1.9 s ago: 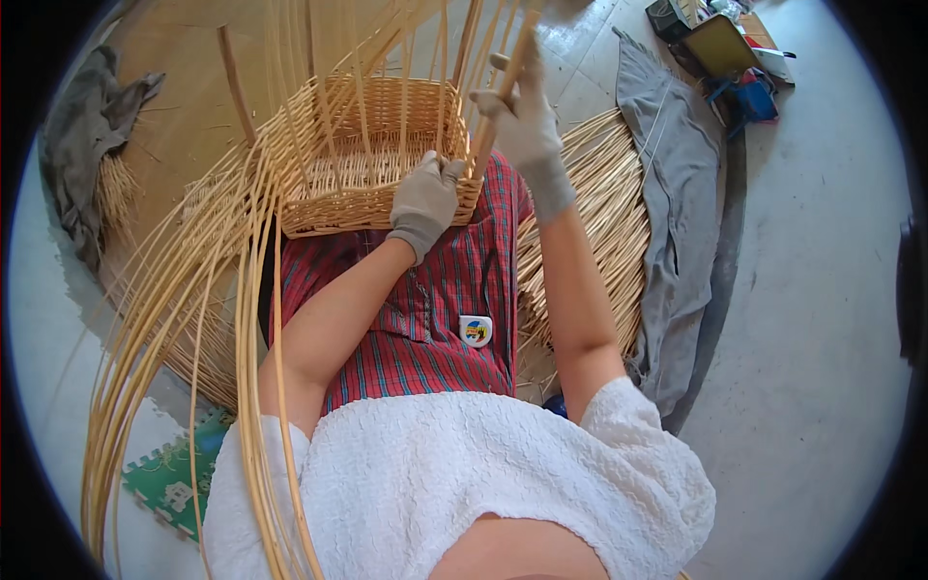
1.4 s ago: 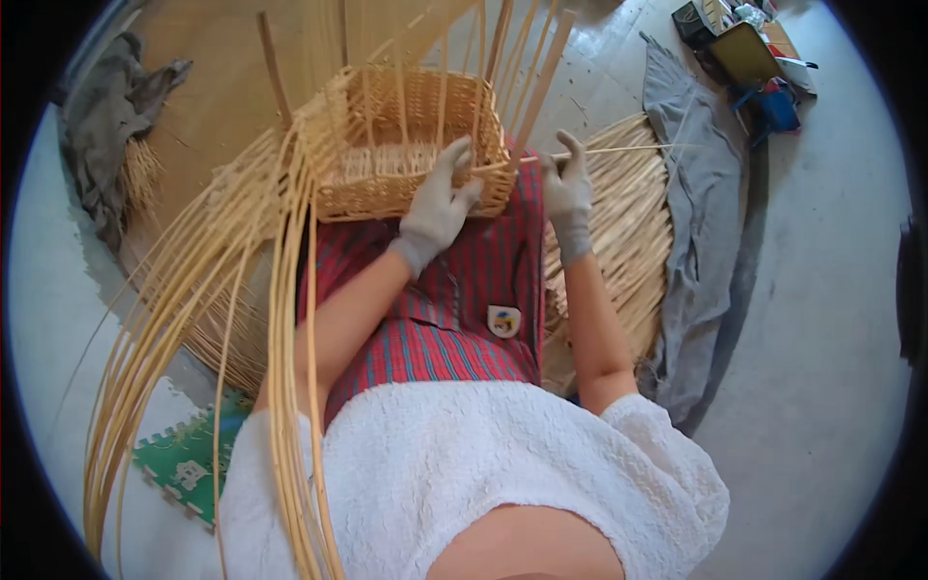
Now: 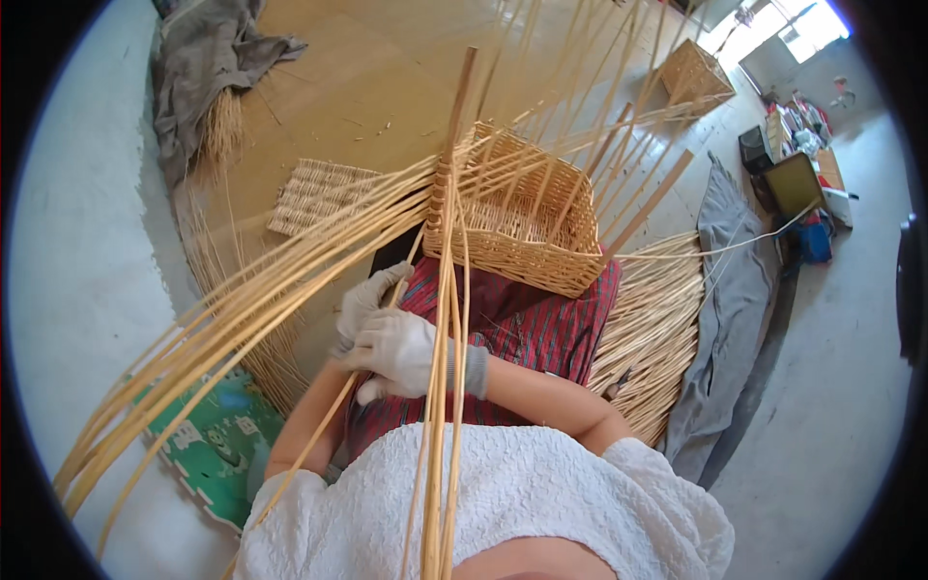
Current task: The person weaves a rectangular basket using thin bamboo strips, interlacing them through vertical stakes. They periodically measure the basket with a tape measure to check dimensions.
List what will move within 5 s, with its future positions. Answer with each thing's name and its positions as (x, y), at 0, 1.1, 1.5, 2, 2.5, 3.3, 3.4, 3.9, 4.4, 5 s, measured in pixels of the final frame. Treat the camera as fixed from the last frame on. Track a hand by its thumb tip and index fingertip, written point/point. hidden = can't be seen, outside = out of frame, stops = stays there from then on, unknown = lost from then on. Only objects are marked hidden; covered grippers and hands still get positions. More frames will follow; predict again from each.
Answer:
rectangular woven basket: (515, 210) (520, 203) (524, 211) (518, 209) (530, 209) (525, 210) (528, 209) (528, 217) (536, 211) (541, 206)
thin bamboo strip: (331, 413) (660, 321) (511, 99) (648, 257) (623, 284) (697, 210) (681, 220) (592, 158) (706, 299) (706, 299)
left hand: (402, 291)/(405, 272) (460, 229)/(441, 214) (463, 218)/(441, 215) (454, 218)/(431, 206) (471, 250)/(468, 234) (515, 220)/(501, 210) (516, 210)/(504, 191) (550, 238)/(536, 250) (462, 260)/(473, 232) (452, 220)/(460, 190)
right hand: (369, 392)/(349, 361) (551, 246)/(556, 239) (497, 136)/(496, 106) (545, 259)/(539, 256) (571, 264)/(573, 260) (579, 257)/(563, 251) (594, 252)/(584, 247) (599, 191)/(622, 160) (500, 223)/(511, 206) (465, 145)/(494, 143)

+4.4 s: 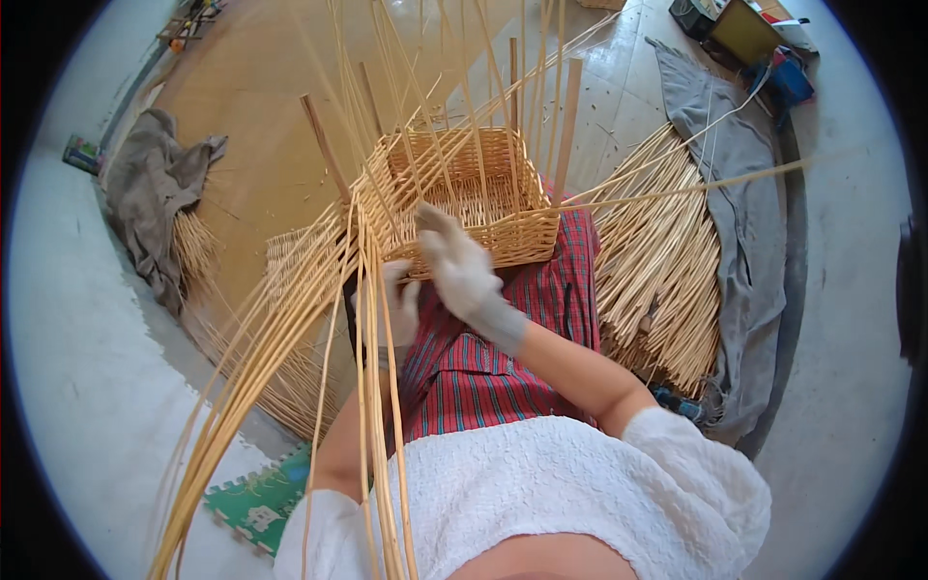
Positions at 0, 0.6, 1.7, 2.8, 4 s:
thin bamboo strip: hidden hidden outside (660, 202) (668, 162)
left hand: (422, 275)/(416, 246) (401, 240)/(393, 209) (381, 250)/(366, 218) (418, 229)/(414, 232) (466, 198)/(450, 204)
right hand: (422, 233)/(435, 207) (363, 174)/(394, 154) (348, 184)/(351, 176) (466, 205)/(461, 180) (546, 210)/(542, 202)

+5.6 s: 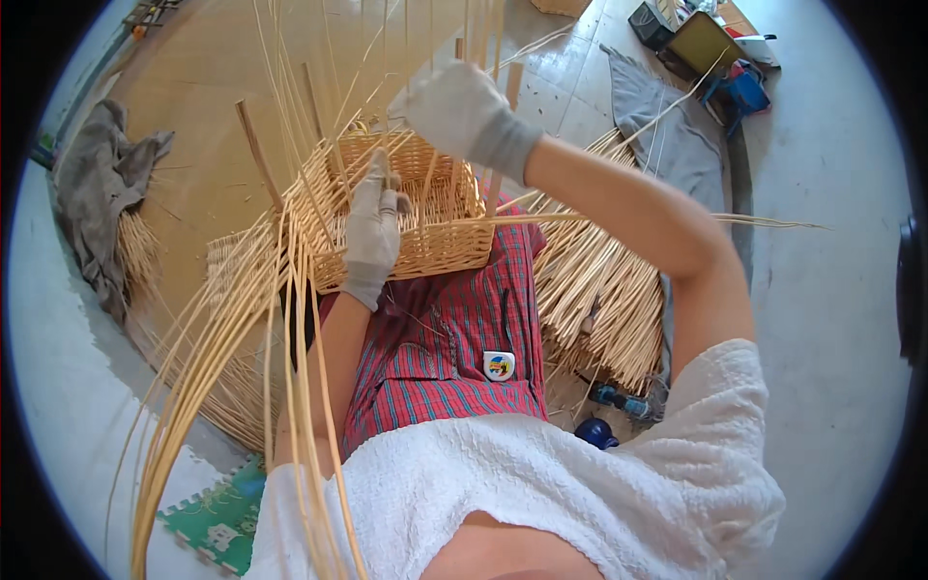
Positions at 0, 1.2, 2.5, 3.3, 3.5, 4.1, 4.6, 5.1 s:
thin bamboo strip: (624, 217) (619, 215) (320, 286) (523, 84) hidden hidden hidden hidden
thin bamboo strip: (413, 94) (647, 216) (622, 227) stops
thin bamboo strip: hidden hidden hidden hidden hidden hidden (303, 494) (539, 140)
left hand: (393, 186)/(387, 152) (446, 233)/(443, 180) (450, 255)/(437, 220) (524, 159)/(512, 123) (516, 181)/(502, 145) (297, 299)/(298, 297) (279, 312)/(258, 260) (327, 289)/(291, 269)
right hand: (437, 125)/(441, 116) (544, 212)/(529, 228) (404, 269)/(395, 212) (480, 203)/(493, 200) (475, 192)/(494, 174) (386, 295)/(386, 281) (341, 424)/(341, 410) (430, 214)/(416, 207)

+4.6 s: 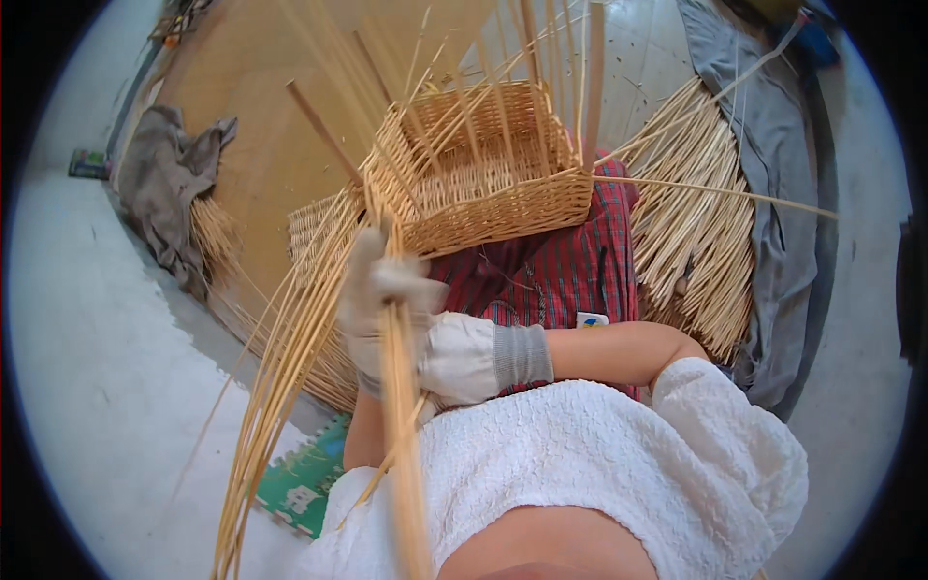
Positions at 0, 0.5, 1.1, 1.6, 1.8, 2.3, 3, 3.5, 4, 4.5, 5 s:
rectangular woven basket: (481, 171) (481, 171) (483, 159) (485, 162) (483, 162) (474, 159) (486, 164) (490, 166) (489, 164) (495, 156) (483, 166)
thin bamboo strip: (389, 461) (614, 74) (335, 99) (361, 60) (582, 178) (524, 97) (647, 120) (525, 67) (748, 180) stops
left hand: (369, 283)/(343, 232) (418, 254)/(379, 235) (431, 204)/(410, 201) (424, 209)/(405, 206) (424, 210)/(416, 212) (473, 185)/(474, 197) (467, 169)/(463, 167) (531, 165)/(532, 177) (451, 243)/(445, 230) (423, 241)/(399, 222) (418, 235)/(382, 218)
right hand: (432, 390)/(433, 375) (523, 172)/(508, 165) (419, 156)/(408, 146) (418, 126)/(411, 63) (524, 185)/(528, 162) (509, 159)/(513, 124) (564, 158)/(561, 156) (553, 92)/(545, 62) (478, 217)/(469, 201) (396, 138)/(458, 139) (400, 333)/(372, 304)

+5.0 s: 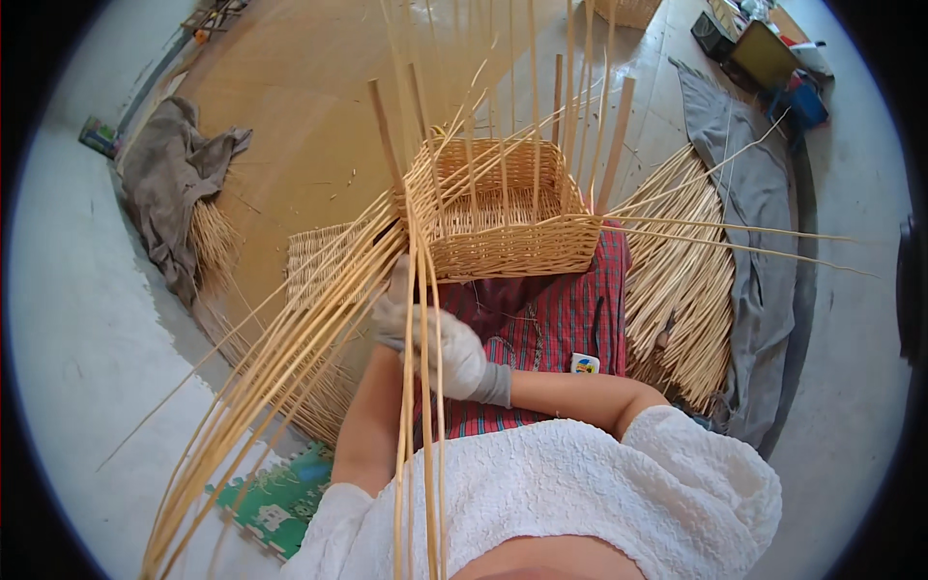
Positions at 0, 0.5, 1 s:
thin bamboo strip: hidden (362, 433) (684, 194)
left hand: (429, 268)/(394, 249) (392, 290)/(358, 233) (448, 283)/(429, 256)
right hand: (405, 357)/(385, 323) (429, 336)/(403, 331) (545, 216)/(551, 209)

